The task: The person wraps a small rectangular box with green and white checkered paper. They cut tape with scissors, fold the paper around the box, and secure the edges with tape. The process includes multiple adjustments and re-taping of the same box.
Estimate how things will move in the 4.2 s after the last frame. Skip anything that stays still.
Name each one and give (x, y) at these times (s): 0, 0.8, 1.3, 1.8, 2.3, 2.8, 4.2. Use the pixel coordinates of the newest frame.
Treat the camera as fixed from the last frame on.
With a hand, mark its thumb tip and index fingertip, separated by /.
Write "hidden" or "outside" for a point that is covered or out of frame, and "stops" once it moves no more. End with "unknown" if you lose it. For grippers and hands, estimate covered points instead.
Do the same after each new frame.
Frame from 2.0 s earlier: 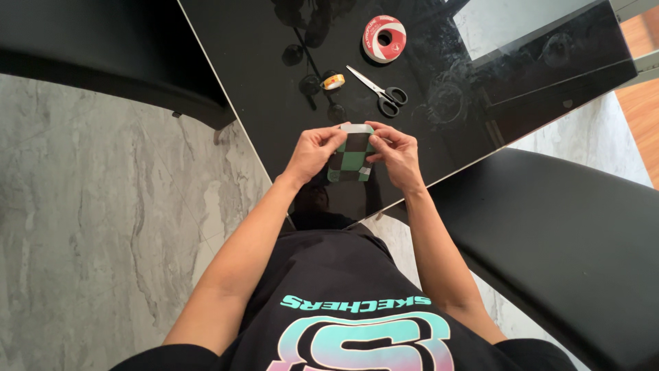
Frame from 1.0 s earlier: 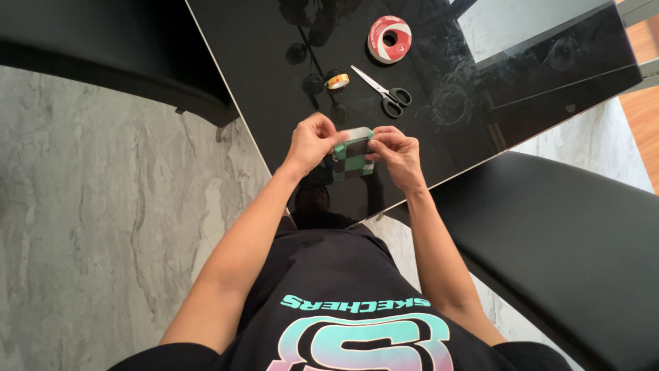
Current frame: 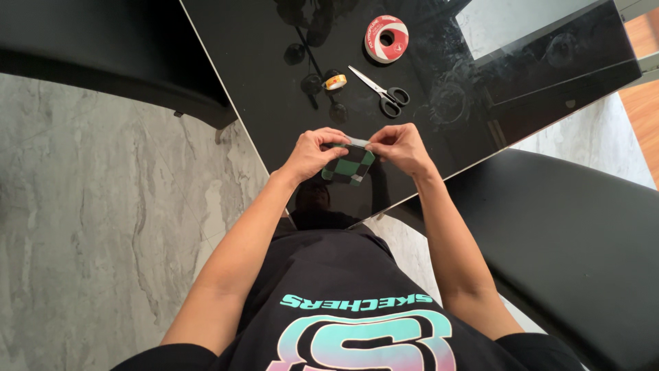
small box wrapped in green checkered paper: (349, 162) (350, 158) (349, 151) (348, 156) (349, 161) (347, 145) (344, 162)
left hand: (345, 153)/(347, 144) (345, 139)/(345, 139) (350, 139)/(349, 135) (349, 143)/(352, 137) (346, 138)/(349, 138) (343, 133)/(342, 120) (348, 140)/(344, 141)
right hand: (369, 147)/(369, 145) (367, 137)/(364, 138) (365, 136)/(370, 130) (362, 141)/(359, 141) (362, 141)/(359, 137) (366, 129)/(367, 130) (355, 142)/(358, 144)

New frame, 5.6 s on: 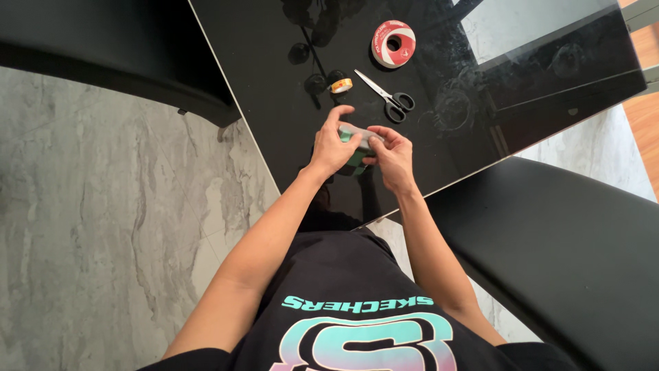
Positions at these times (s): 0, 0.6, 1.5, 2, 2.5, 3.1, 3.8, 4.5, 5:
small box wrapped in green checkered paper: (354, 150) (352, 156) (361, 132) (362, 140) (357, 144) (361, 143) (356, 150) (354, 142) (357, 137)
left hand: (358, 134)/(352, 119) (355, 137)/(352, 133) (354, 118)/(340, 106) (361, 139)/(345, 120) (359, 140)/(355, 124) (362, 138)/(369, 128) (355, 147)/(358, 128) (352, 129)/(338, 108) (346, 143)/(350, 123)
right hand: (369, 136)/(367, 128) (370, 141)/(366, 139) (384, 112)/(390, 111) (376, 134)/(389, 120) (372, 138)/(385, 128) (371, 138)/(382, 130) (368, 145)/(376, 134) (374, 132)/(374, 126) (376, 133)/(376, 128)

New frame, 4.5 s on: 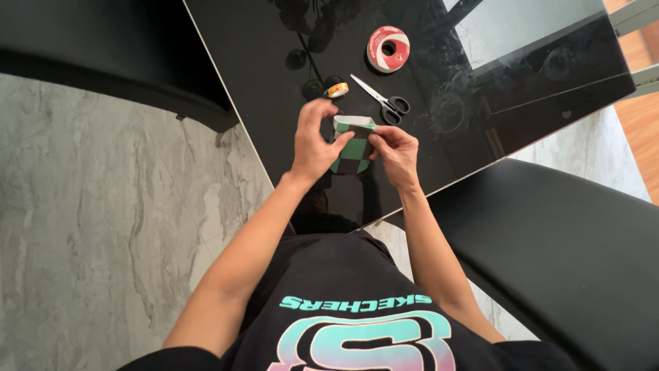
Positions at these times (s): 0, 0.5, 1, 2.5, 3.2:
left hand: (349, 132)/(336, 112) (343, 146)/(348, 127) (339, 150)/(338, 133) (345, 140)/(347, 131) (346, 141)/(342, 133)

